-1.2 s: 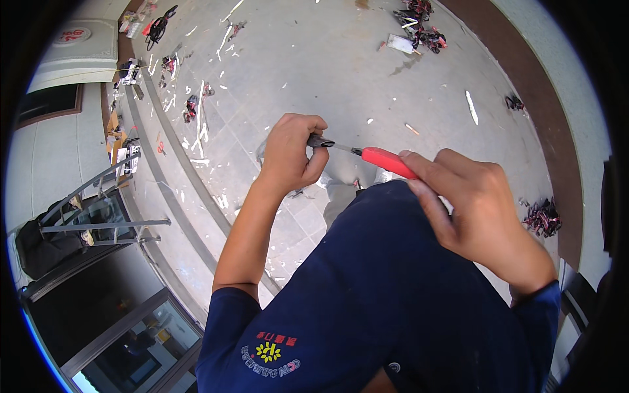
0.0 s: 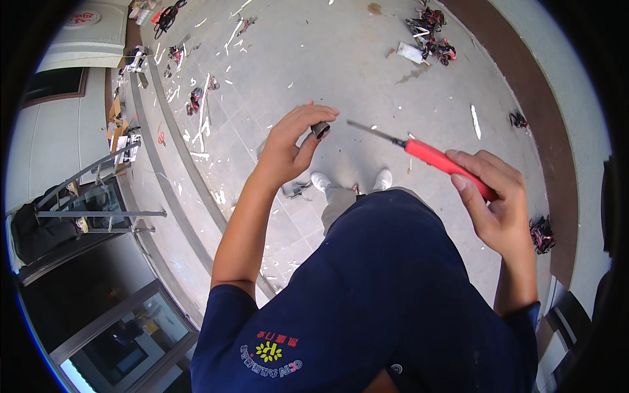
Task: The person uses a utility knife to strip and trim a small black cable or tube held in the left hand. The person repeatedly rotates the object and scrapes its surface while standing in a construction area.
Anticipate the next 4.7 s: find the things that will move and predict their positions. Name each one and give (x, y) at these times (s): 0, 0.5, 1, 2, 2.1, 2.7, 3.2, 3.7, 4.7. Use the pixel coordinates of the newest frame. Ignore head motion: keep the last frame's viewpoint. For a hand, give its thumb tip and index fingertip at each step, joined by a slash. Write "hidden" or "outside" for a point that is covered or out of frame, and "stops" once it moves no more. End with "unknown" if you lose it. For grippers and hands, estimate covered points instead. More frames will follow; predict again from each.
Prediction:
red utility knife: (432, 158) (416, 169) (402, 177) (389, 169) (389, 170) (394, 169) (395, 168) (385, 179) (430, 152)
short black tube: (320, 129) (337, 147) (341, 160) (344, 152) (345, 154) (332, 152) (329, 153) (336, 162) (319, 147)
left hand: (318, 130)/(331, 118) (328, 150)/(350, 139) (338, 163)/(353, 148) (339, 157)/(350, 136) (339, 158)/(350, 137) (329, 151)/(337, 132) (332, 159)/(333, 140) (331, 166)/(335, 146) (319, 153)/(324, 139)
right hand: (457, 177)/(451, 156) (447, 186)/(440, 167) (427, 185)/(422, 175) (415, 188)/(409, 170) (415, 189)/(410, 171) (420, 181)/(411, 168) (416, 182)/(417, 174) (412, 197)/(403, 177) (448, 171)/(445, 152)

